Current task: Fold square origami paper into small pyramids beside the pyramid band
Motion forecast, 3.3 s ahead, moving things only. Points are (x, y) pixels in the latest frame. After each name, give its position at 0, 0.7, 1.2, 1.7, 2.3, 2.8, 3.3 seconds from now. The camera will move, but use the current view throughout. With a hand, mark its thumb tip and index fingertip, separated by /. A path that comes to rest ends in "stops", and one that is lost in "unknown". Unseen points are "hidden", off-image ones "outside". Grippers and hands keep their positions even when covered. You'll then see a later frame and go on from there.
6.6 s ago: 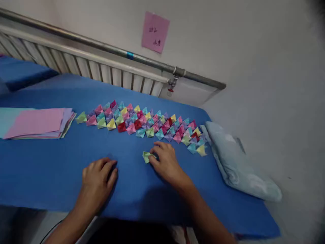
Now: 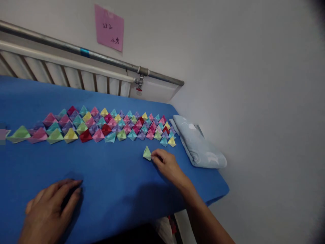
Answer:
light green origami pyramid: (147, 154) (145, 159) (144, 160) (146, 166) stops
right hand: (154, 156)/(151, 158) (150, 166)/(146, 162) (150, 156)/(144, 156) (148, 159)/(143, 159) (146, 161)/(144, 164) (146, 160)/(141, 159) (153, 168)/(147, 167)

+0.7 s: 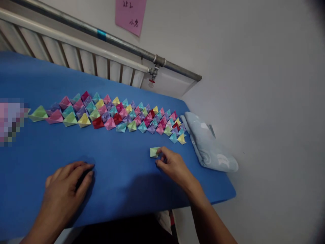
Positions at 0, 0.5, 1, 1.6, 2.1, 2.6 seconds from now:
light green origami pyramid: (155, 152) (153, 154) (155, 159) stops
right hand: (159, 160)/(156, 156) (160, 150)/(154, 150) (157, 153)/(152, 152) (155, 155)/(153, 158) (156, 154)/(151, 152) (162, 162)/(157, 160)

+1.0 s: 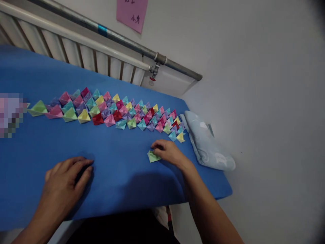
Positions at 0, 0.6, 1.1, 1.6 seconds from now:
right hand: (156, 150)/(151, 150) (154, 152)/(152, 155) (155, 151)/(150, 149) (161, 159)/(155, 157)

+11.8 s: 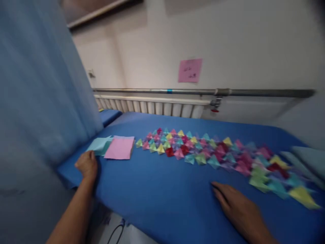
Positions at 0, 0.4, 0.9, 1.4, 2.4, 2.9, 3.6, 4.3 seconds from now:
light blue origami paper sheet: hidden (119, 158) (200, 234) (205, 224) (201, 229) (199, 218) stops
right hand: (214, 189)/(207, 183) (211, 191)/(206, 186) (216, 216)/(211, 212) (235, 218)/(222, 204) outside/(218, 230) (227, 235)/(221, 205) (223, 236)/(218, 233) outside

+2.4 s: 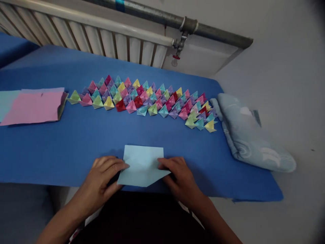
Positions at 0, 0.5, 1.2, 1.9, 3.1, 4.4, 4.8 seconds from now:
light blue origami paper sheet: (144, 165) (144, 157) (144, 158) (142, 159) (140, 158) (145, 162) (151, 178)
left hand: (123, 178)/(129, 167) (128, 163)/(125, 166) (128, 161)/(124, 158) (150, 177)/(150, 170) (143, 167)/(139, 174) (138, 171)/(139, 172) (137, 171)/(140, 170)
right hand: (165, 170)/(156, 162) (163, 162)/(163, 144) (161, 163)/(158, 162) (157, 170)/(156, 173) (162, 164)/(163, 167) (173, 168)/(173, 158) (149, 166)/(145, 148)

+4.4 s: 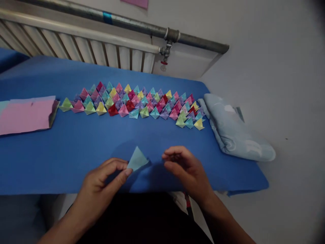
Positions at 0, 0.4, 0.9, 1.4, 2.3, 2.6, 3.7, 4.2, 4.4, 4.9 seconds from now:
light blue origami paper sheet: (137, 161) (144, 176) (143, 178) (145, 171) (143, 165) (143, 165) (143, 164) (144, 165) (141, 165) (140, 164)
left hand: (130, 170)/(132, 171) (129, 171)/(133, 169) (133, 179)/(141, 175) (143, 181)/(143, 177) (145, 176)/(146, 174) (144, 172)/(144, 176) (143, 169)/(141, 174) (141, 170)/(147, 164) (141, 169)/(147, 164) (138, 175)/(147, 164)
right hand: (162, 163)/(162, 155) (142, 165)/(137, 149) (152, 173)/(140, 156) (166, 171)/(157, 171) (161, 167)/(158, 167) (159, 164)/(158, 166) (158, 163)/(160, 165) (162, 162)/(159, 161) (153, 165)/(149, 168) (146, 172)/(145, 170)

